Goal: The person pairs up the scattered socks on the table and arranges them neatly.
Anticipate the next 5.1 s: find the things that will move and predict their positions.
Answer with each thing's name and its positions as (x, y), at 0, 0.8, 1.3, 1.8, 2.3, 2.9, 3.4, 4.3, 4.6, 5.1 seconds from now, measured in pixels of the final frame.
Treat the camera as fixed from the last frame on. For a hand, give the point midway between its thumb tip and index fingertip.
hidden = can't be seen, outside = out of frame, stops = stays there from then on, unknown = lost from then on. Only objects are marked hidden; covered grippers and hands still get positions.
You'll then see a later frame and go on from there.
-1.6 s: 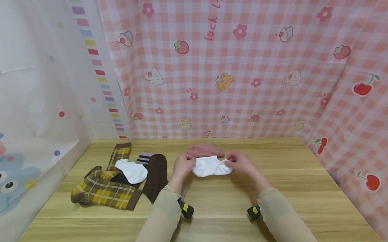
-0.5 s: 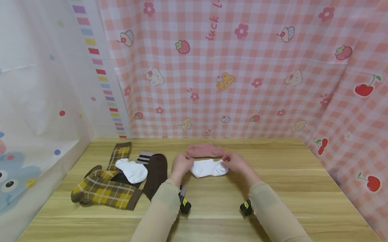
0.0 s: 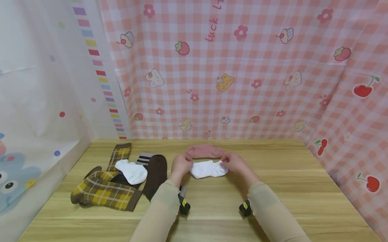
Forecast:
left hand: (191, 160) (188, 159) (189, 159) (191, 154) (186, 153) (183, 155) (173, 158) (151, 166) (146, 170) (144, 175)
right hand: (219, 162) (219, 162) (219, 159) (212, 157) (208, 154) (199, 153) (190, 158) (186, 161) (183, 162) (179, 163)

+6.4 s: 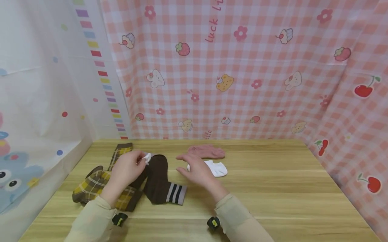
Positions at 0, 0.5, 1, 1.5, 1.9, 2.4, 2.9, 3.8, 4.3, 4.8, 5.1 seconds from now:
white ankle sock: (146, 159) (158, 165) (161, 173) (153, 180) stops
left hand: (146, 157) (154, 154) (154, 161) (139, 169) (135, 168) (138, 167) (140, 171) (141, 176) stops
right hand: (177, 161) (177, 159) (180, 159) (178, 161) (175, 162) (172, 167) (169, 174) (168, 177) (167, 176) stops

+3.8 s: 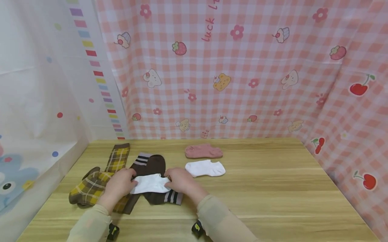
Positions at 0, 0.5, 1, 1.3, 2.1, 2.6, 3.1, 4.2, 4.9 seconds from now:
white ankle sock: (150, 184) (150, 183) (150, 184) (151, 182) (162, 169) (171, 163) (184, 158) (203, 159) (204, 163)
left hand: (138, 177) (139, 178) (139, 178) (140, 178) (147, 164) (155, 158) (167, 152) (185, 154) (187, 158)
right hand: (165, 178) (165, 176) (164, 175) (166, 174) (180, 162) (189, 155) (200, 151) (219, 153) (219, 159)

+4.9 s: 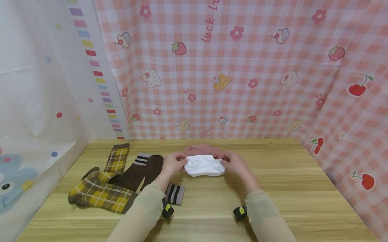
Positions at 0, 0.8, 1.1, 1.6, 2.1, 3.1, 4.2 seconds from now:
left hand: (187, 158) (186, 158) (190, 159) (197, 171) (197, 179) (194, 172) (195, 172)
right hand: (218, 159) (218, 160) (216, 156) (208, 166) (207, 175) (204, 169) (204, 170)

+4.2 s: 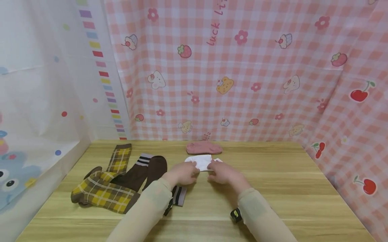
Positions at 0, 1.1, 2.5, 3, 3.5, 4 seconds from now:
left hand: (197, 174) (194, 160) (172, 155) (166, 151) (163, 147) (163, 150)
right hand: (206, 172) (207, 158) (193, 155) (190, 162) (182, 167) (178, 176)

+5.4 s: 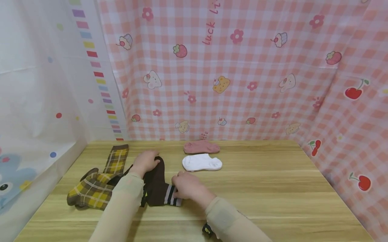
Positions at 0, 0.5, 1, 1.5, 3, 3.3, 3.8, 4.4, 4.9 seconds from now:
brown sock with striped cuff: (155, 189) (156, 190) (156, 192) (157, 193) (188, 163) (192, 166) (197, 177) (199, 184) (200, 185)
left hand: (161, 155) (159, 159) (157, 162) (155, 160) (155, 146) (159, 147) (167, 158) (171, 165) (172, 167)
right hand: (175, 188) (177, 190) (178, 191) (183, 191) (224, 152) (228, 152) (229, 160) (230, 166) (230, 167)

